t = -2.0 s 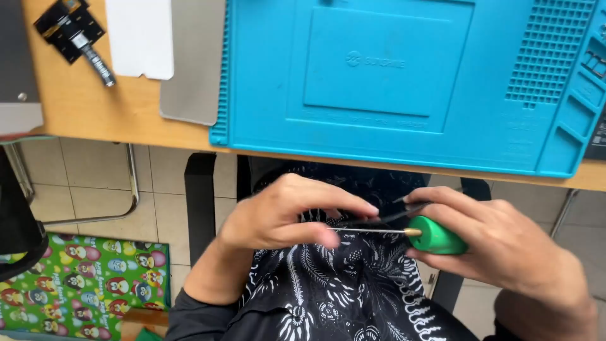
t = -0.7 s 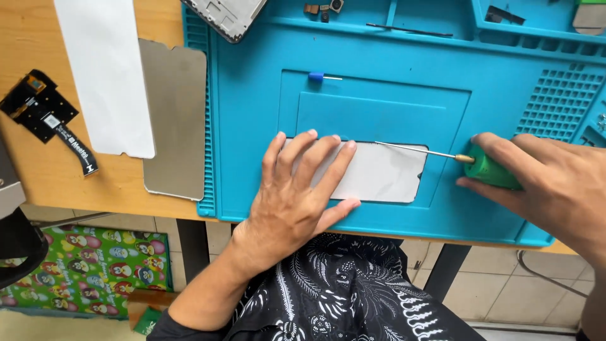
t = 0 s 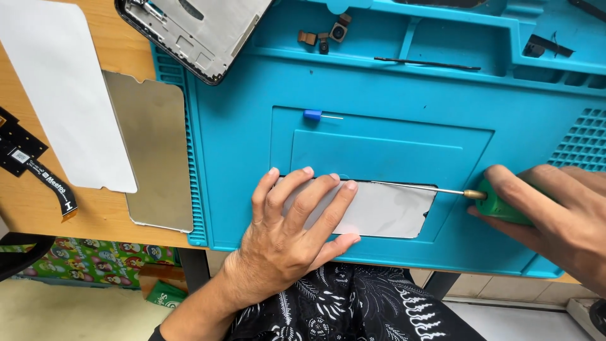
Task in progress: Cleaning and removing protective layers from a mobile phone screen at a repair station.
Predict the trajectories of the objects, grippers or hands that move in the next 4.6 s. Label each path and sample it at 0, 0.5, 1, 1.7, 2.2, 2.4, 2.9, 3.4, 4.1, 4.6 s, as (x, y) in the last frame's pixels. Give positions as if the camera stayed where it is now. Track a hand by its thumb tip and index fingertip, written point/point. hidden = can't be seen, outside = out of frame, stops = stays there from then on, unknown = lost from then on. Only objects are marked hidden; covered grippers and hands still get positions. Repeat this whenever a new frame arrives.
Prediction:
green rotary glue remover tool: (505, 202) (508, 203) (505, 201) (497, 201) (537, 208) (545, 212) (542, 211) (544, 205) (547, 204) (552, 207)
left hand: (362, 235)/(349, 188) (361, 234)/(349, 187) (361, 234)/(350, 189) (361, 235)/(350, 189) (361, 231)/(370, 196) (387, 240)/(404, 204) (394, 231)/(402, 193) (392, 229)/(403, 195) (392, 232)/(411, 193) (392, 234)/(412, 194)
right hand: (482, 212)/(493, 189) (488, 214)/(497, 187) (485, 209)/(496, 182) (473, 212)/(488, 186) (511, 223)/(520, 179) (520, 224)/(530, 187) (516, 219)/(526, 190) (522, 221)/(526, 178) (524, 218)/(532, 180) (527, 221)/(533, 178)

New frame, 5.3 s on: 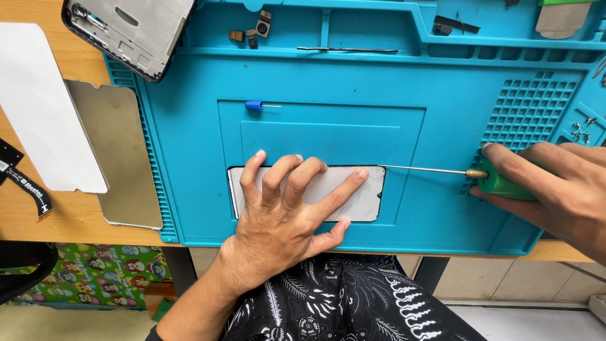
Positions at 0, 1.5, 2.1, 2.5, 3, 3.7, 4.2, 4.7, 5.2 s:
phone screen panel with white backing: (307, 193) (307, 193) (307, 193) (306, 193) (314, 197) outside outside outside outside
green rotary glue remover tool: (506, 180) (491, 178) (493, 178) (502, 183) (510, 189) (517, 219) stops
left hand: (349, 215)/(360, 173) (347, 216)/(358, 173) (348, 215)/(359, 175) (347, 215)/(357, 176) (318, 215)/(288, 160) (304, 327)/(308, 294) outside outside outside
right hand: (483, 193)/(488, 157) (468, 195)/(480, 162) (468, 191)/(483, 161) (472, 206)/(481, 156) (467, 191)/(511, 153) outside/(441, 313) outside/(422, 316) outside/(435, 308) outside

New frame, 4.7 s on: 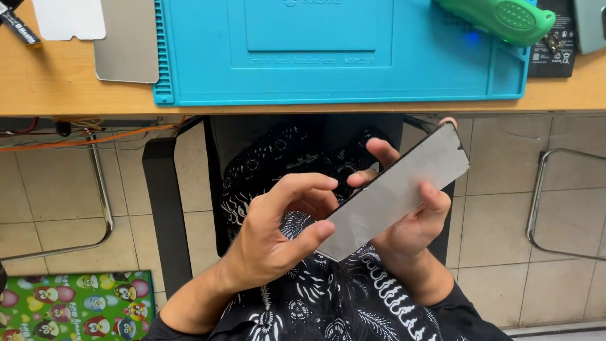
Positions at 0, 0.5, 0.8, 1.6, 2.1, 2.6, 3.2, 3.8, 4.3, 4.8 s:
phone screen panel with white backing: (390, 192) (374, 205) (362, 199) (361, 160) (379, 161) (411, 168) (401, 169) (379, 172) (308, 184) (294, 190)
left hand: (332, 225)/(333, 183) (336, 191)/(331, 186) (318, 184)/(310, 190) (140, 174)/(144, 172) (146, 152)/(153, 149) (138, 177)/(145, 176) (334, 217)/(335, 210) (190, 199)/(181, 168) (289, 154)/(278, 136) (281, 184)/(280, 164)
right hand: (427, 181)/(444, 129) (405, 215)/(385, 171) (398, 197)/(431, 149) (403, 144)/(426, 108) (423, 152)/(452, 118) (461, 162)/(480, 132) (449, 157)/(462, 128) (448, 154)/(419, 105) (328, 194)/(316, 174) (327, 181)/(309, 183)

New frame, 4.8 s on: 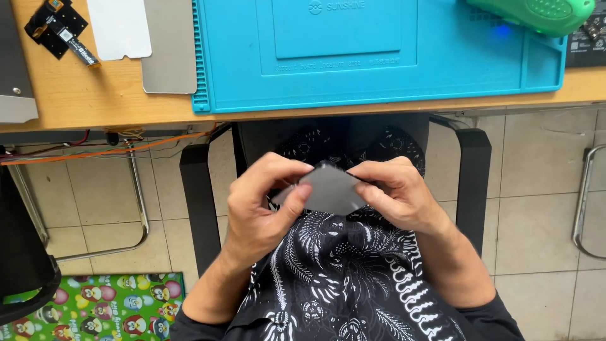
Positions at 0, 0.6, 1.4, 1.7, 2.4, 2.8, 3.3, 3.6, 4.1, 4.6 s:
phone screen panel with white backing: (325, 189) (317, 80) (324, 57) (317, 51) (313, 50) (314, 53) (310, 54) (309, 55) (312, 56) (307, 52)
green rotary glue remover tool: (528, 11) outside (450, 35) (435, 54) (430, 57) (423, 53) (417, 55) (411, 56) (408, 60) (397, 58)
left hand: (312, 184)/(311, 165) (279, 56)/(265, 42) (310, 96)/(299, 49) (303, 75)/(295, 43) (298, 73)/(294, 45) (299, 76)/(294, 46) (299, 74)/(293, 45) (300, 77)/(293, 45) (301, 77)/(296, 49) (299, 70)/(295, 43)
right hand: (355, 181)/(338, 184) (462, 10)/outside (422, 57)/(430, 5) (408, 68)/(408, 26) (414, 63)/(397, 30) (402, 58)/(388, 29) (396, 61)/(381, 29) (390, 60)/(379, 32) (384, 63)/(376, 33) (372, 59)/(366, 36)

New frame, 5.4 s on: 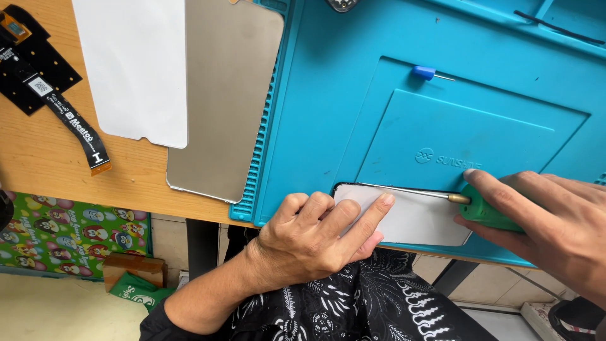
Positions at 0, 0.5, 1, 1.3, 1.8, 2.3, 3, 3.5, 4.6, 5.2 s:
phone screen panel with white backing: (401, 216) (401, 216) (413, 220) (417, 230) (394, 310) outside (359, 243) (359, 229) (319, 293) (234, 312)
green rotary glue remover tool: (488, 207) (480, 206) (522, 176) (557, 154) (581, 135) stops
left hand: (381, 228)/(390, 193) (381, 228)/(390, 193) (383, 234)/(391, 198) (381, 235)/(345, 188) (374, 326)/(361, 321) outside (371, 236)/(385, 196) (282, 303)/(265, 287) (173, 102)/(174, 99) (211, 313)/(212, 269)
right hand: (465, 214)/(470, 178) (455, 210)/(465, 179) (486, 190)/(517, 144) (511, 171)/(579, 135) (438, 301)/(451, 297) (382, 333)/(394, 322) (380, 248)/(379, 240) (379, 236)/(377, 226) (343, 297)/(347, 286) (260, 338)/(264, 315)

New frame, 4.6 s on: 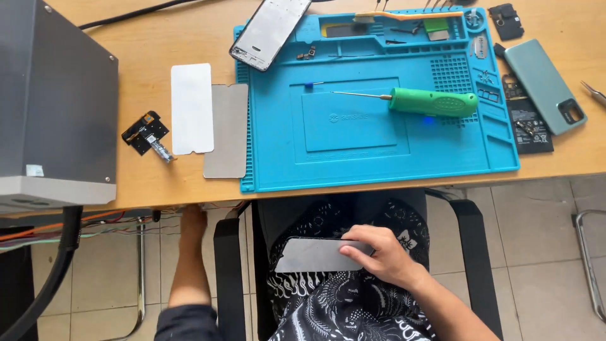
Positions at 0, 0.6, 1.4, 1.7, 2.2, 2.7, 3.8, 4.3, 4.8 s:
phone screen panel with white backing: (322, 256) (248, 259) (156, 269) (137, 283) (117, 298) (122, 293) (326, 253) (347, 264) (339, 299)
orange toothbrush: (412, 16) (412, 16) (200, 250) outside (45, 333) (66, 319) (363, 194) (389, 217) (426, 282)
left hand: (202, 213)/(203, 212) (232, 281)/(231, 252) (154, 298)/(139, 286) (135, 309)/(131, 294) (120, 328)/(112, 309) (128, 321)/(116, 305) (269, 282)/(281, 239) (304, 285)/(308, 259) (275, 286)/(295, 277)
right hand: (341, 249)/(343, 244) (265, 243)/(265, 229) (367, 105)/(356, 106) (209, 289)/(180, 300) (179, 265)/(150, 266) (190, 258)/(158, 262) (359, 243)/(354, 225) (377, 259)/(385, 253) (422, 275)/(394, 274)

